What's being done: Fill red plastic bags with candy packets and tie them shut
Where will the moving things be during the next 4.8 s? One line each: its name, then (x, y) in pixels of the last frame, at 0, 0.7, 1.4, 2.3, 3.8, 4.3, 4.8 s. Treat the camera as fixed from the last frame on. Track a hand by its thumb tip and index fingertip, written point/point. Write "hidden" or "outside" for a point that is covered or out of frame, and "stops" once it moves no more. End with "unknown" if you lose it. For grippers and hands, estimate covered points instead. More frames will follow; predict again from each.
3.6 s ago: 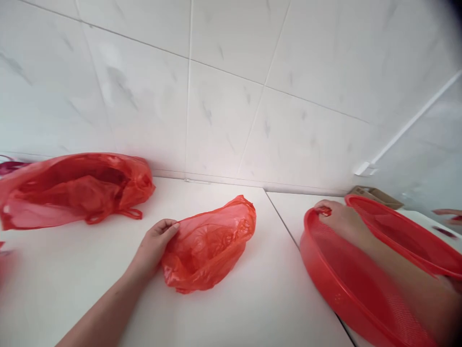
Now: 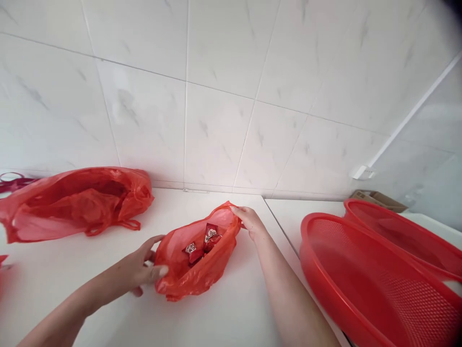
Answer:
small red plastic bag: (198, 254) (216, 241) (225, 226) (230, 257) (231, 268) (203, 283) outside
handful of red candy packets: (212, 236) (221, 230) hidden hidden hidden hidden hidden
handful of red candy packets: (193, 252) (198, 240) hidden hidden hidden hidden hidden
left hand: (171, 263)/(168, 239) (171, 253)/(168, 249) (180, 184)/(166, 165) (215, 214)/(220, 221) (221, 294)/(218, 266) (172, 284)/(193, 272) outside

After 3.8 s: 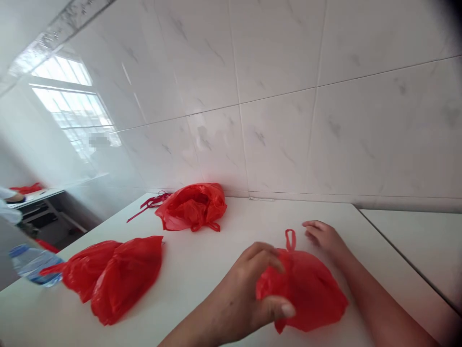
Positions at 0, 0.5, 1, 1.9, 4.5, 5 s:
small red plastic bag: (307, 289) (277, 295) (134, 216) (139, 235) stops
small red plastic bag: hidden hidden hidden hidden (263, 240) (278, 228)
small red plastic bag: hidden hidden hidden hidden (180, 193) (210, 204)
left hand: (297, 316)/(290, 282) (248, 284)/(266, 279) (114, 223)/(110, 209) unknown
right hand: (307, 227)/(302, 227) (309, 228)/(305, 227) (306, 229)/(302, 228) (304, 230)/(300, 228) (293, 221)/(293, 220) (289, 229)/(287, 225)

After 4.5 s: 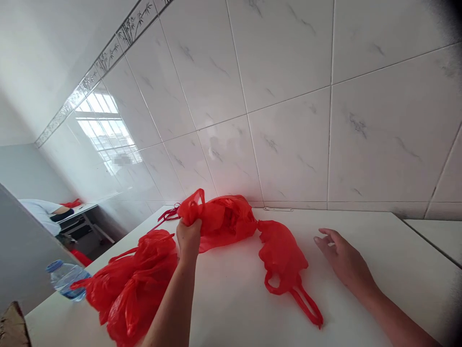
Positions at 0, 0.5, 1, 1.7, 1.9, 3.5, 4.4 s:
small red plastic bag: (283, 258) (300, 244) (323, 250) (326, 255) (339, 261) (331, 304) (335, 319)
small red plastic bag: (191, 207) (223, 218) (261, 231) stops
left hand: (198, 222)/(197, 222) (273, 240)/(273, 219) (332, 278)/(309, 239) (263, 233)/(271, 235) (272, 240)/(281, 243) unknown
right hand: (318, 237)/(318, 235) (314, 247)/(311, 241) (326, 258)/(324, 257) (381, 259)/(390, 264) (393, 254)/(402, 267) (350, 300)/(335, 290) (367, 281)/(344, 285)

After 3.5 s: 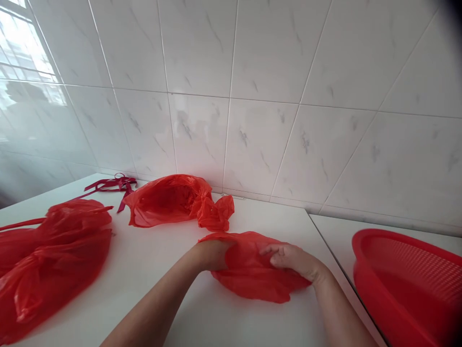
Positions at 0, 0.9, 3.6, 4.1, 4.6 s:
small red plastic bag: (256, 267) (258, 275) (259, 268) (264, 270) (267, 274)
handful of red candy packets: hidden hidden (415, 310) (451, 304) (327, 267)
right hand: (270, 262)/(262, 256) (284, 247)/(269, 251) (415, 310)/(418, 300) (444, 296)/(444, 305) (326, 271)/(310, 257)

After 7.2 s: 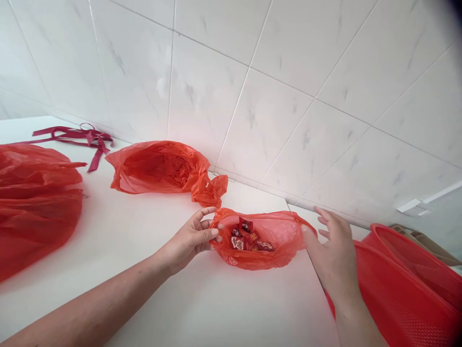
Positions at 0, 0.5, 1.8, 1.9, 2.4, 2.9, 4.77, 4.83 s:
small red plastic bag: (258, 239) (259, 230) (260, 244) (259, 243) (259, 242) (255, 240) (101, 210) (89, 201)
left hand: (219, 229)/(218, 211) (231, 186)/(225, 170) (263, 206)/(272, 208) (258, 199)/(262, 206) (259, 203)/(260, 209) (256, 205)/(255, 211) (71, 183)/(100, 186) (56, 174)/(99, 171)
right hand: (304, 226)/(312, 209) (312, 216)/(311, 223) (286, 189)/(273, 210) (287, 190)/(266, 201) (286, 195)/(267, 205) (267, 206)/(263, 200) (264, 212)/(261, 211) (263, 213)/(261, 211)

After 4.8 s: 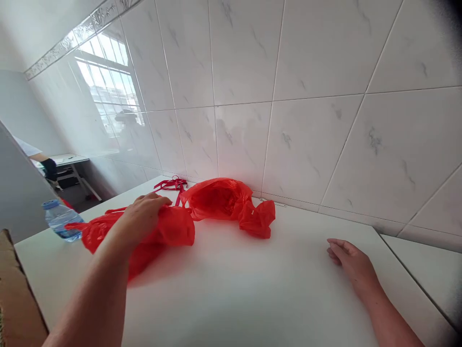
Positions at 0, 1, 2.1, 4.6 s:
small red plastic bag: (173, 227) (182, 233) stops
small red plastic bag: (258, 219) (281, 228) (272, 246) (297, 251)
left hand: (160, 211)/(177, 207) (274, 258)/(270, 254) (266, 231)/(265, 236) (305, 281)/(308, 293)
right hand: (330, 244)/(327, 242) (292, 252)/(288, 254) (298, 261)/(293, 261) unknown

